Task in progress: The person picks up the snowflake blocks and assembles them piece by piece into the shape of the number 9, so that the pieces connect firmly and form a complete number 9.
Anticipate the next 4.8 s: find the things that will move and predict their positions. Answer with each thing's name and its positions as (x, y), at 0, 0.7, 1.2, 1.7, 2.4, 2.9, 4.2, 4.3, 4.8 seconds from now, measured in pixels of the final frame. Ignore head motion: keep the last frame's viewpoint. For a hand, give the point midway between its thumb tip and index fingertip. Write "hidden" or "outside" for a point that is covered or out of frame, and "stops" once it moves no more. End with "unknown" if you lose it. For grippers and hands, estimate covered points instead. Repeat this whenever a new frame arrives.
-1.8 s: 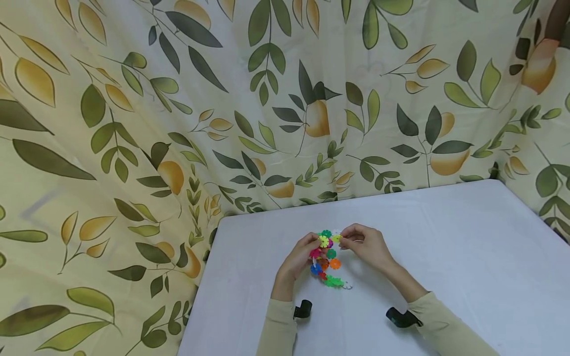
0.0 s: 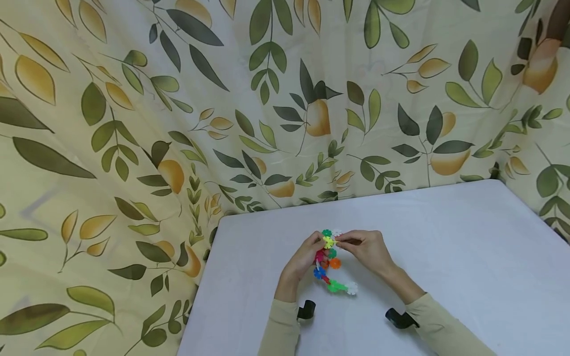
orange snowflake block: (335, 263) (334, 261) (336, 252) (336, 239) (336, 241) (335, 241) (326, 242) stops
right hand: (348, 242) (344, 263) (347, 251) (349, 237) (350, 239) (348, 238) (349, 232) (350, 230) (344, 239)

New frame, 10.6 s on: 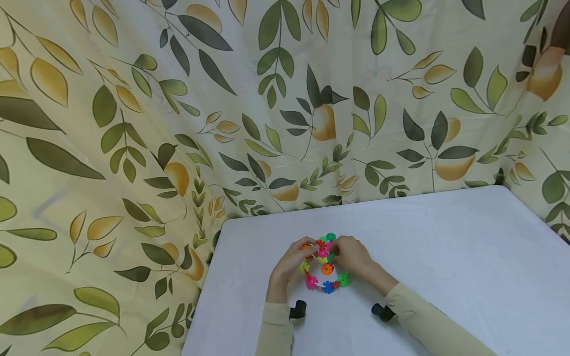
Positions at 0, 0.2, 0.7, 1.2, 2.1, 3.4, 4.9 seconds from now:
orange snowflake block: (306, 247) (308, 250) (311, 257) (312, 258) (317, 258) (305, 259) (310, 261)
dark green snowflake block: (331, 257) (332, 257) (333, 245) (331, 247) (334, 245) hidden hidden
right hand: (340, 256) (340, 253) (343, 244) (344, 246) (347, 246) (339, 245) (346, 241)

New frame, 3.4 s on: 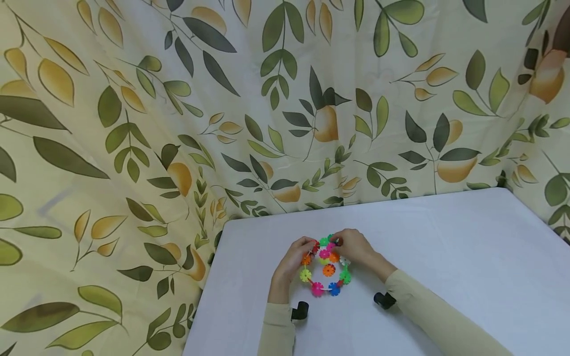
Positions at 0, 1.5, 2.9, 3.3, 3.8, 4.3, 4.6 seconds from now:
orange snowflake block: (306, 260) (312, 262) (307, 266) (307, 269) (309, 269) (311, 271) (312, 273)

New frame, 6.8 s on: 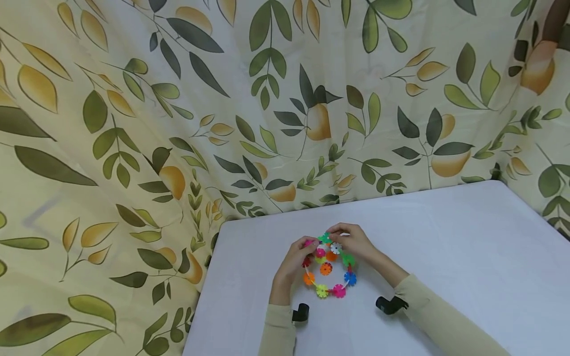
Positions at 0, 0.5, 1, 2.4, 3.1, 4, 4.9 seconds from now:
orange snowflake block: (309, 279) (309, 279) (311, 282) (314, 285) (314, 286) (315, 288) (312, 291)
red snowflake block: (307, 261) (308, 262) (307, 264) (310, 267) (310, 268) (310, 269) (305, 273)
pink snowflake block: (308, 243) (309, 244) (310, 246) (316, 251) (316, 251) (315, 249) (312, 259)
dark green snowflake block: (327, 236) (326, 241) (328, 244) (333, 249) (333, 250) (332, 251) (323, 249)
left hand: (329, 242) (330, 243) (332, 246) (335, 251) (336, 251) (336, 252) (331, 248)
right hand: (339, 234) (339, 236) (340, 238) (342, 242) (343, 244) (341, 244) (335, 266)

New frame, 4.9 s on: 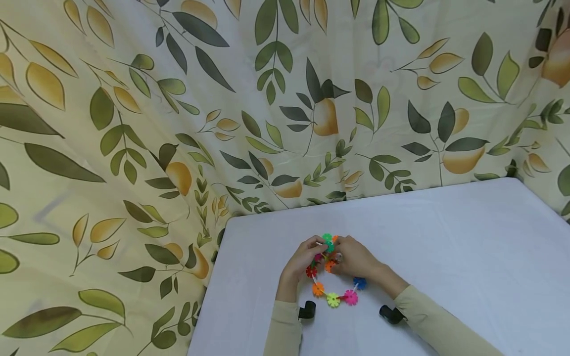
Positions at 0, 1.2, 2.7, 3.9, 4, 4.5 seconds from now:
multicolored snowflake block chain: (336, 276) (337, 275) (335, 273) (336, 266) (337, 265) (340, 263)
orange snowflake block: (318, 289) (319, 292) (319, 290) (324, 285) (325, 284) (331, 283)
dark green snowflake block: (330, 247) (326, 248) (320, 245) (316, 240) stops
orange snowflake block: (330, 265) (336, 251) hidden hidden hidden hidden
right hand: (341, 264) (346, 250) (351, 254) (351, 242) (351, 241) (353, 237)

